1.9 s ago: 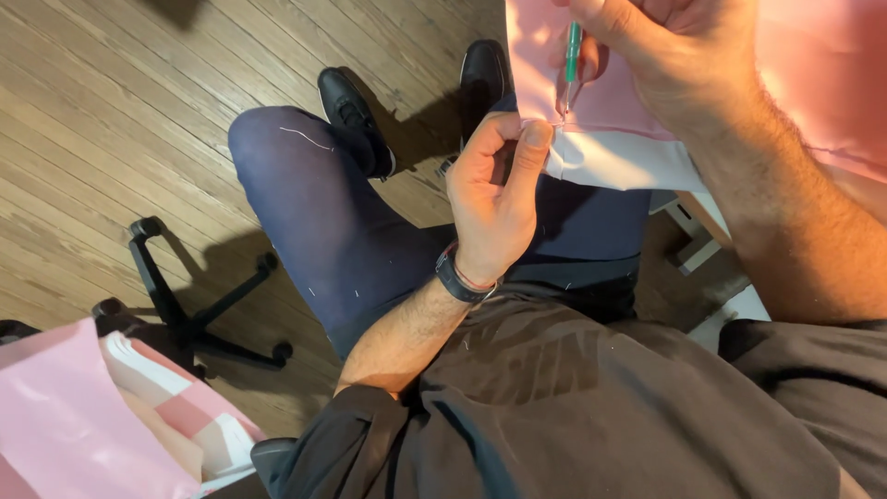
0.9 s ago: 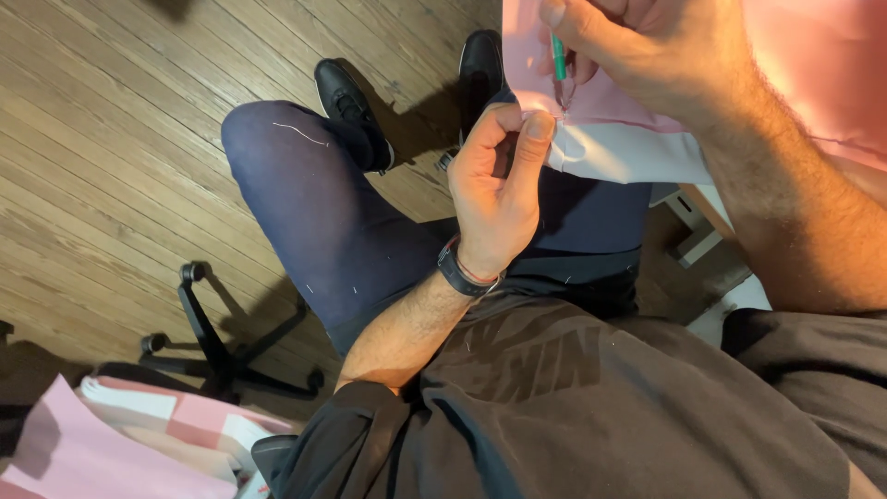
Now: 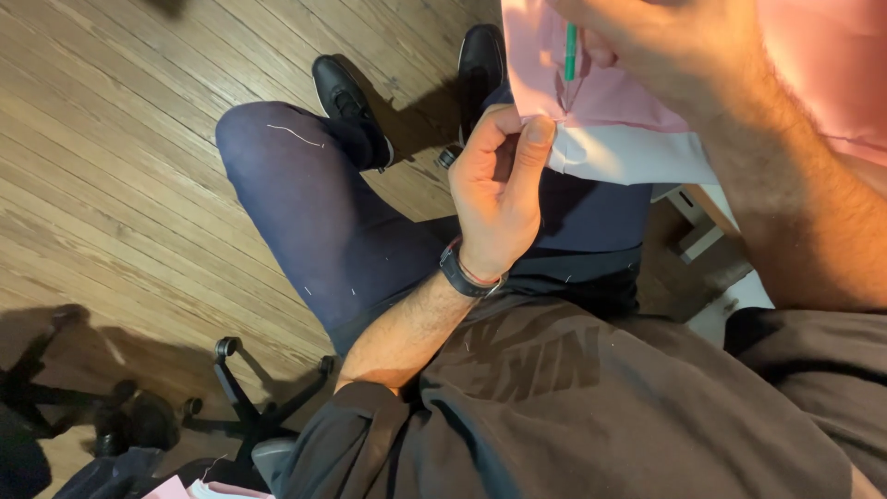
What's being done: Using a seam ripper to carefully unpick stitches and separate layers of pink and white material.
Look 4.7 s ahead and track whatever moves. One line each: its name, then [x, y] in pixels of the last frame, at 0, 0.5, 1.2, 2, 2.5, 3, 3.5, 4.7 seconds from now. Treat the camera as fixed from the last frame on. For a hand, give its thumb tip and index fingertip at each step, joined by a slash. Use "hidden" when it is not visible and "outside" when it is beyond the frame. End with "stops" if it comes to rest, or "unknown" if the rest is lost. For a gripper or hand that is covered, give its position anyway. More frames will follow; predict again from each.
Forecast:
green seam ripper with clear handle: [571, 46] [575, 51] [575, 48] [570, 76] [604, 37] [603, 42] [588, 61] [590, 64]
pink and white sewn fabric piece: [779, 58] [770, 60] [768, 61] [765, 66] [820, 31] [805, 52] [791, 65] [796, 75]
left hand: [544, 131]/[548, 139] [546, 133]/[549, 137] [539, 134]/[543, 142] [543, 127]/[547, 140] [590, 129]/[569, 134] [569, 133]/[573, 131] [565, 133]/[570, 132] [578, 140]/[572, 145]
right hand: outside/[568, 12] outside/[578, 35] outside/[583, 20] [559, 14]/[579, 43] outside outside [577, 17]/[591, 15] [567, 34]/[594, 48]

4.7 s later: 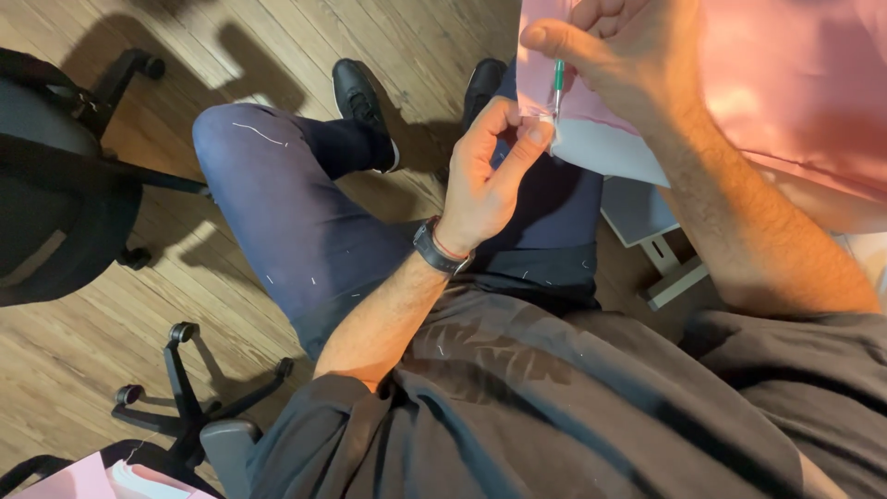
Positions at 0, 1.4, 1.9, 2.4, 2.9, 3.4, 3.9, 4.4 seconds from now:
green seam ripper with clear handle: [560, 67] [585, 31] [567, 56] [550, 70] [550, 80] [557, 78] [553, 87] [570, 51]
pink and white sewn fabric piece: [735, 80] [744, 88] [733, 77] [724, 56] [712, 62] [717, 71] [713, 73] [725, 76]
left hand: [543, 131]/[539, 139] [527, 126]/[530, 134] [543, 127]/[531, 108] [534, 115]/[525, 110] [532, 120]/[529, 115] [530, 120]/[530, 130] stops
right hand: [539, 36]/[564, 52] outside/[584, 15] [560, 20]/[582, 0] [534, 30]/outside [535, 39]/outside [550, 23]/outside [547, 42]/[574, 12] [575, 4]/outside

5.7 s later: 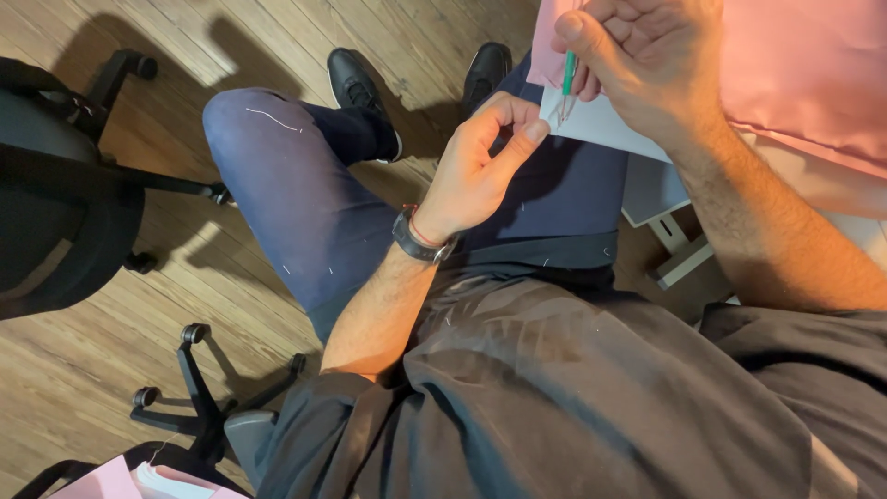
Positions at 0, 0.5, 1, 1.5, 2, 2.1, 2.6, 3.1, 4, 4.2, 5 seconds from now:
green seam ripper with clear handle: [570, 64] [566, 68] [571, 67] [572, 72] [567, 74] [563, 72] [566, 103] [639, 39] hidden hidden hidden
pink and white sewn fabric piece: [746, 72] [742, 69] [743, 69] [742, 71] [742, 73] [741, 74] [744, 70] [776, 72] outside outside hidden
left hand: [541, 128]/[538, 132] [539, 126]/[536, 132] [537, 124]/[538, 131] [538, 122]/[539, 129] [538, 121]/[540, 129] [538, 121]/[542, 128] [537, 117]/[537, 123] [568, 141]/[554, 134] [654, 43]/[623, 20] outside outside
right hand: [569, 20]/[571, 39] [567, 30]/[570, 46] [571, 28]/[575, 39] [572, 32]/[579, 37] [569, 34]/[577, 40] [564, 35]/[569, 43] [545, 43]/[550, 38] outside/[645, 9] outside [772, 177]/[872, 140] [838, 173]/[861, 160]

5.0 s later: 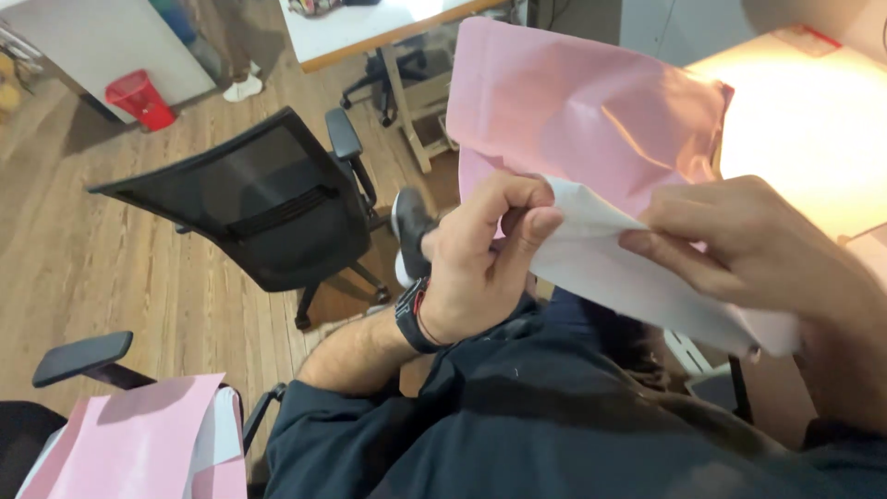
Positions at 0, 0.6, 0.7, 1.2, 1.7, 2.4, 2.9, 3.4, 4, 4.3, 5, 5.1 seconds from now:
green seam ripper with clear handle: hidden [557, 125] [534, 113] [565, 180] [556, 169] [543, 184] [571, 169] [555, 182] [549, 185] [545, 192] [563, 188] [560, 188]
pink and white sewn fabric piece: [596, 146] [518, 150] [512, 150] [517, 170] [518, 171] [519, 175] [524, 180] stops
left hand: [550, 212]/[540, 206] [499, 197]/[504, 199] [498, 199]/[503, 202] [508, 216]/[515, 216] [521, 218]/[527, 218] [525, 215]/[530, 219] [524, 214]/[529, 222] [529, 217]/[536, 225] [525, 212]/[531, 219] stops
right hand: [629, 249]/[649, 252] [590, 130]/[566, 135] [578, 134]/[557, 138] [576, 156]/[582, 139] [562, 144]/[563, 140] [558, 154]/[555, 155] [586, 148]/[582, 152] [570, 157]/[567, 160] [564, 159]/[563, 166] [552, 170]/[551, 171] [586, 161]/[578, 159] [582, 161]/[578, 161]

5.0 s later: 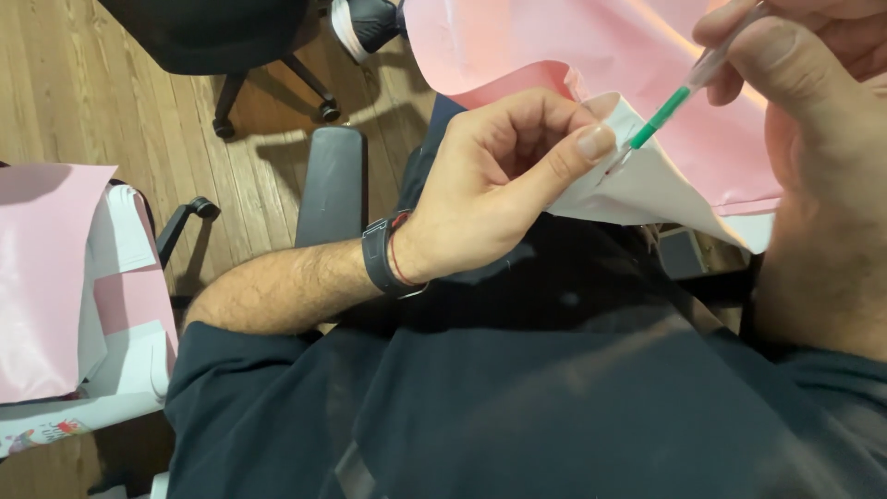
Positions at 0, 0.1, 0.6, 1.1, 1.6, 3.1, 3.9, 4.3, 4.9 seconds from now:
green seam ripper with clear handle: [681, 96] [675, 93] [641, 135] hidden hidden outside [811, 114] [851, 231] [815, 243]
pink and white sewn fabric piece: [610, 72] [608, 72] [609, 64] [605, 65] outside [393, 49] [437, 107] [502, 172] [544, 176]
left hand: [587, 148]/[595, 150] [589, 149]/[598, 152] [586, 134]/[595, 139] [559, 112]/[560, 115] [538, 143]/[488, 111] outside [678, 47]/[669, 56] [762, 123]/[741, 144] [713, 157]/[716, 150]
right hand: [770, 54]/[754, 40] [762, 49]/[748, 45] [719, 90]/[727, 72] [690, 128]/[669, 120] [609, 101]/[641, 115] outside [845, 171]/[822, 130] outside [882, 271]/outside

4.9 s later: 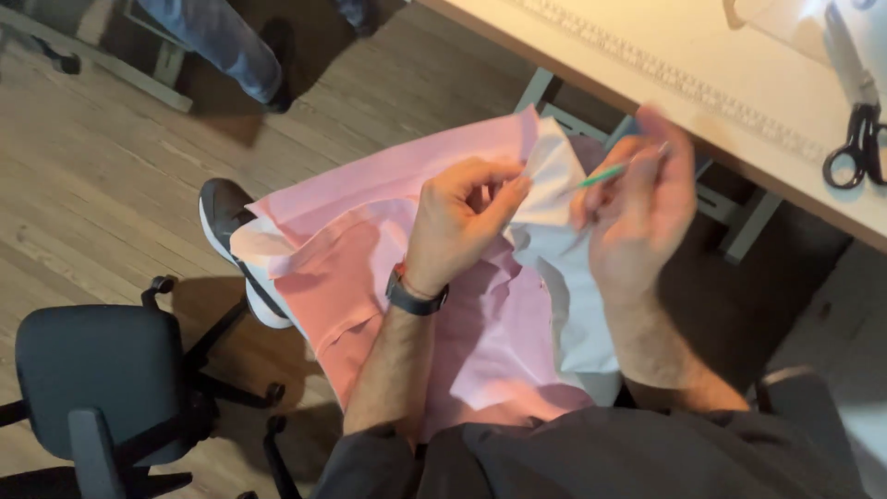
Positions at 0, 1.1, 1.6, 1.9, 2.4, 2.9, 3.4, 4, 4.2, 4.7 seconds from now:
green seam ripper with clear handle: [613, 171] [618, 142] [603, 149] [602, 152] [594, 151] [581, 150] [590, 146] [582, 157] [588, 156] [594, 148]
pink and white sewn fabric piece: [464, 291] [460, 291] [462, 292] [456, 293] [455, 303] stops
left hand: [521, 186]/[518, 177] [479, 138]/[487, 144] [543, 178]/[533, 190] [535, 169]/[532, 188] [526, 171]/[531, 188] [524, 170]/[531, 185] [518, 163]/[531, 173] [525, 163]/[537, 172] stops
right hand: [651, 158]/[641, 120] [643, 113]/[661, 102] [626, 122]/[643, 106] [626, 126]/[646, 119] [618, 122]/[637, 114] [601, 118]/[612, 108] [612, 123]/[639, 121] [599, 127]/[628, 124] [607, 126]/[633, 127] [621, 124]/[649, 120]

